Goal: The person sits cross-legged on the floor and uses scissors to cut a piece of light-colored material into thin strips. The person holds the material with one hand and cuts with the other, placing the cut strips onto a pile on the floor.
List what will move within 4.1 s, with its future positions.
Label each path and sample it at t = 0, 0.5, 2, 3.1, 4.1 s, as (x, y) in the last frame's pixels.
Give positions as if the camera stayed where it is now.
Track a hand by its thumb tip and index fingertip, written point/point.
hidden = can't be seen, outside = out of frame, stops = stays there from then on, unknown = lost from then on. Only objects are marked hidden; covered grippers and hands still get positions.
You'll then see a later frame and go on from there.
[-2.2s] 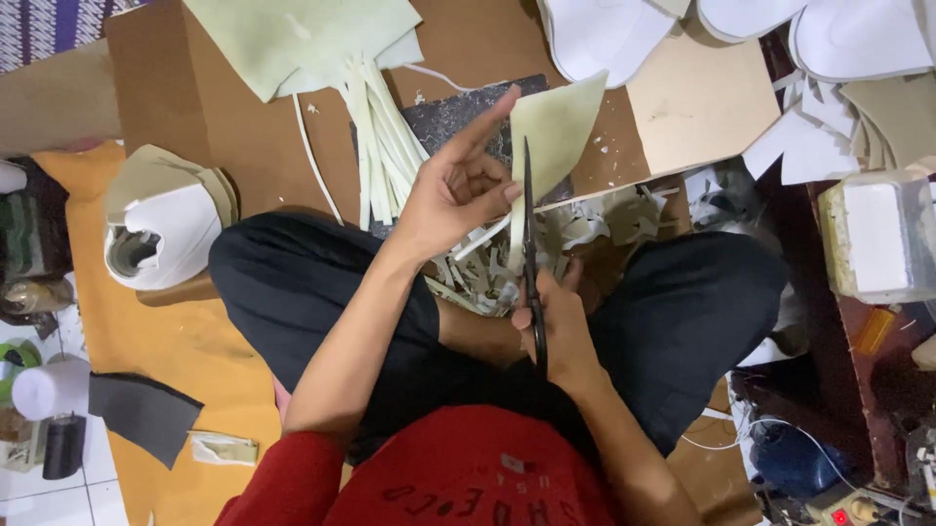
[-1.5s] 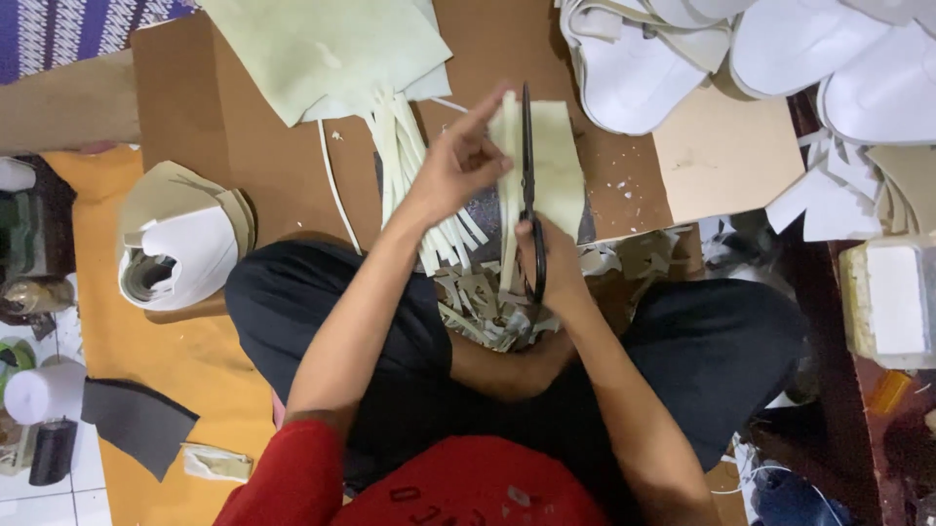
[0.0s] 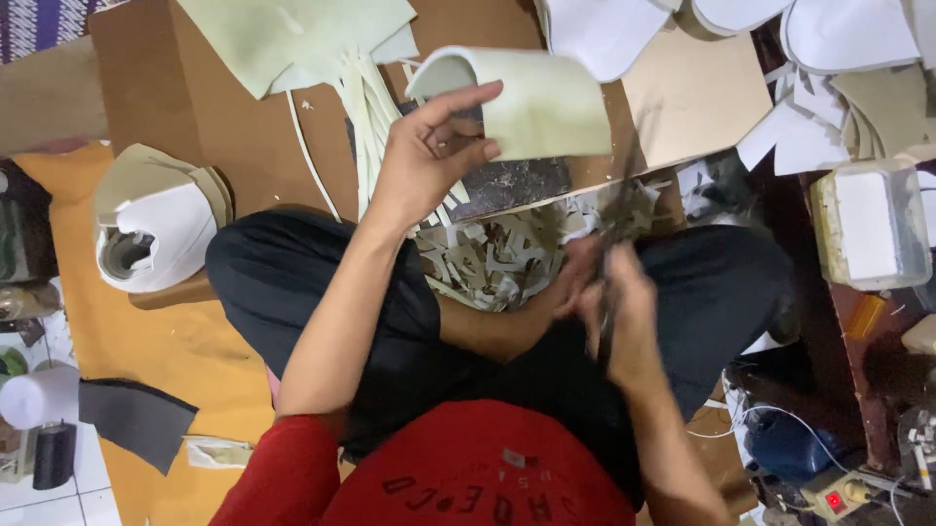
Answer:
black scissors: (617, 234) (536, 263) (540, 258) (539, 267) (535, 257)
pale yellow sheet of material: (529, 102) (571, 109) (579, 130) stops
thin pale yellow strip: hidden hidden (526, 191) (525, 209) (518, 213)
left hand: (501, 152)/(496, 91) (519, 172)/(521, 108) (529, 180)/(526, 117) (521, 179)/(524, 107) (526, 186)/(528, 103)
right hand: (608, 258)/(569, 256) (533, 299)/(520, 295) (531, 297)/(529, 309) (531, 310)/(524, 309) (525, 292)/(523, 303)

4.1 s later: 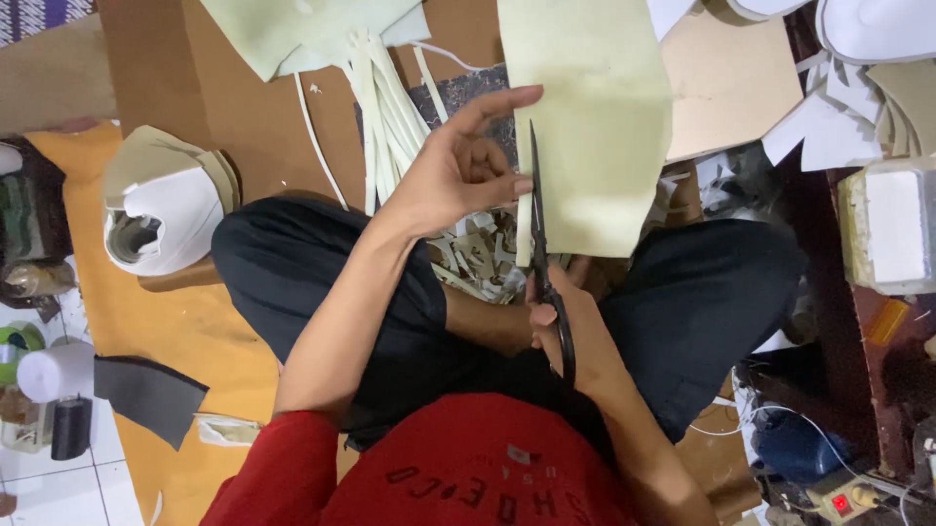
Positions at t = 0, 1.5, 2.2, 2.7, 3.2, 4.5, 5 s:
black scissors: (541, 256) (539, 221) (540, 218) (541, 192) (526, 195) (518, 138) (547, 133)
pale yellow sheet of material: (591, 120) (595, 99) (577, 88) (566, 88) (545, 92) (547, 93) (538, 109)
thin pale yellow strip: (524, 212) (524, 197) (523, 177) (525, 168) (509, 159) (501, 129) (443, 131)
left hand: (532, 185)/(537, 97) (532, 147)/(529, 68) (536, 114)/(532, 46) (531, 135)/(528, 69) (509, 102)/(502, 47) (503, 92)/(499, 42) (420, 87)/(425, 73)
right hand: (529, 292)/(527, 303) (539, 256)/(520, 250) (520, 260)/(535, 260) (526, 236)/(526, 238) (518, 242)/(527, 239) (516, 162)/(516, 200) (518, 162)/(545, 174)

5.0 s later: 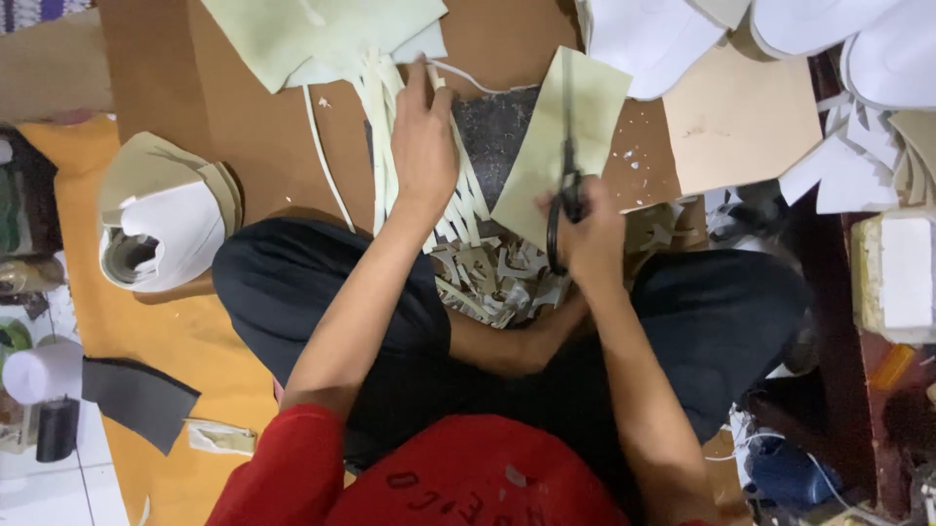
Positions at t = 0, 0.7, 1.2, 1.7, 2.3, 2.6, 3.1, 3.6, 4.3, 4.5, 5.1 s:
black scissors: (569, 168) (742, 155) (780, 190) (553, 302) (562, 291) (562, 286) (565, 289) (556, 293) (551, 284) stops
pale yellow sheet of material: (560, 143) (578, 125) (584, 187) (593, 121) (613, 136) (615, 130) (622, 159) (613, 140) (604, 147) (613, 156) (600, 142)
left hand: (438, 112)/(444, 99) (537, 186)/(544, 166) (544, 220)/(551, 172) (538, 194)/(549, 120) (556, 207)/(573, 140) (559, 207)/(576, 134) (561, 209)/(579, 145) (553, 193)/(563, 124) (551, 189)/(559, 119) (556, 203)/(566, 137) (551, 173)/(560, 106)
right hand: (537, 196)/(564, 209) (614, 167)/(677, 175) (636, 187)/(706, 199) (545, 359)/(530, 334) (551, 336)/(546, 327) (545, 320)/(549, 327) (565, 340)/(544, 334) (540, 341)/(542, 338) (531, 331)/(542, 336) (534, 317)/(532, 319) (533, 319)/(533, 323)

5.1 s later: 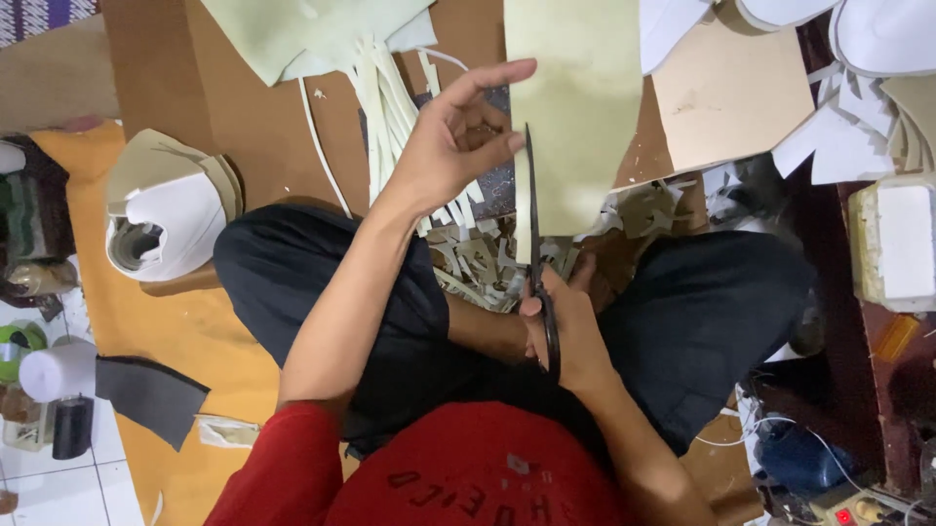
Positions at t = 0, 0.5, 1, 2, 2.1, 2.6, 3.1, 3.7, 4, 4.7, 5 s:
black scissors: (535, 254) (538, 244) (545, 237) (537, 183) (537, 180) (535, 154) (563, 133) (617, 134) (698, 117) (540, 222) (536, 212)
pale yellow sheet of material: (575, 108) (570, 105) (590, 111) (560, 104) (559, 103) (557, 101) (546, 126) (549, 129) (573, 88) (562, 37) (565, 58)
thin pale yellow strip: (522, 205) (527, 203) (536, 185) (523, 149) (522, 146) (520, 125) (445, 128) hidden hidden hidden hidden
left hand: (527, 139)/(531, 71) (531, 144)/(522, 57) (536, 150)/(536, 85) (528, 129)/(519, 51) (527, 127)/(517, 45) (522, 130)/(516, 49) (409, 88)/(436, 41) (548, 148)/(547, 139) (537, 145)/(494, 52) (517, 117)/(521, 59) (522, 126)/(524, 64)
right hand: (518, 289)/(520, 295) (516, 280)/(531, 297) (530, 261)/(521, 245) (521, 225)/(527, 241) (522, 227)/(533, 235) (519, 182)/(526, 203) (540, 172)/(558, 182) (551, 178)/(604, 176) (587, 154)/(637, 158) (528, 250)/(523, 253) (527, 252)/(527, 261)

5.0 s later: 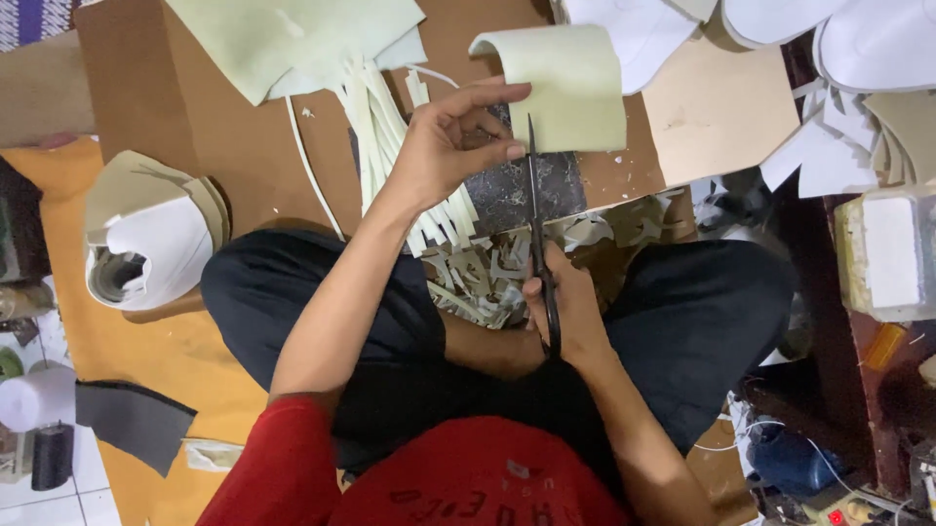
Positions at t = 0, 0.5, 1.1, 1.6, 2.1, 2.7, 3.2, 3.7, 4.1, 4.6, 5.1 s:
black scissors: (537, 238) (539, 236) (538, 242) (536, 246) (539, 238) (535, 234) (534, 235) (531, 237) (541, 229) (545, 217) (541, 204)
pale yellow sheet of material: (565, 88) (567, 86) (568, 89) (559, 94) (568, 101) (569, 99) (564, 97) (552, 95) (569, 99) (585, 118) (569, 105)
thin pale yellow strip: hidden hidden hidden (519, 168) (527, 180) (533, 177) (519, 197) (514, 196) (529, 188) (535, 185) (523, 163)
left hand: (521, 153)/(524, 93) (525, 154)/(529, 95) (525, 152)/(526, 91) (517, 133)/(512, 70) (525, 150)/(525, 88) (520, 145)/(521, 84) (517, 144)/(519, 85) (514, 124)/(510, 68) (523, 143)/(521, 89) (533, 131)/(529, 72) (524, 106)/(515, 50)
right hand: (529, 282)/(527, 285) (535, 267)/(530, 285) (532, 274)/(524, 286) (520, 292)/(533, 298) (526, 273)/(534, 290) (523, 268)/(526, 285) (523, 264)/(526, 285) (518, 272)/(512, 262) (526, 261)/(531, 285) (529, 248)/(539, 254) (526, 251)/(536, 255)

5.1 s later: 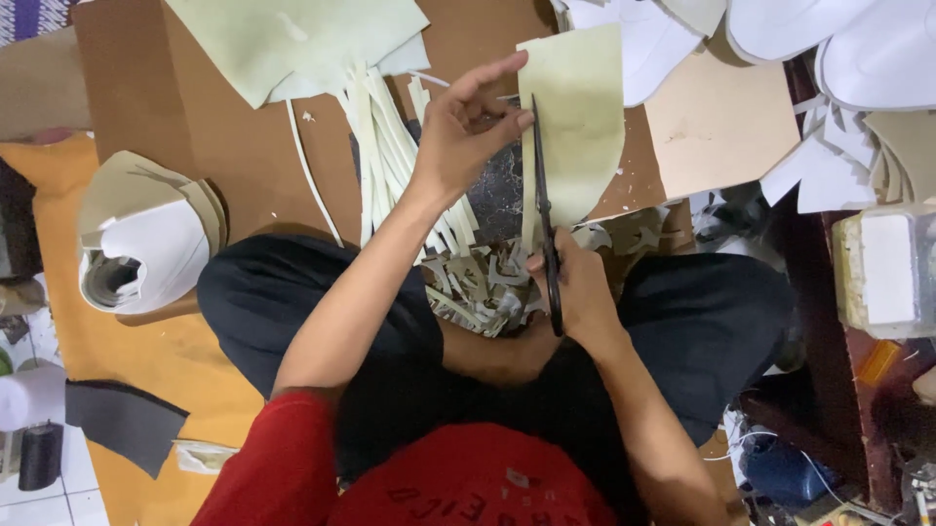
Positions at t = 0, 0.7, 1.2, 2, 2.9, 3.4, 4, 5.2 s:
black scissors: (544, 215) (545, 176) (538, 147) (618, 141) (531, 257) (536, 245) (536, 253) (540, 246)
pale yellow sheet of material: (575, 117) (572, 109) (536, 137) (541, 136) (545, 88) (552, 85) (545, 97) (555, 103)
thin pale yellow strip: (528, 175) (530, 152) (454, 125) hidden hidden hidden hidden hidden
left hand: (530, 118)/(523, 62) (533, 122)/(526, 58) (432, 91)/(436, 36) (522, 169)/(518, 145) (513, 164)/(518, 110) (523, 161)/(525, 108) (516, 148)/(513, 92) (523, 163)/(520, 99)
right hand: (528, 262)/(538, 266) (532, 208)/(531, 224) (522, 183)/(536, 202) (562, 176)/(609, 172) (526, 294)/(515, 291) (529, 278)/(524, 289) (521, 295)/(537, 311) (523, 285)/(538, 303)

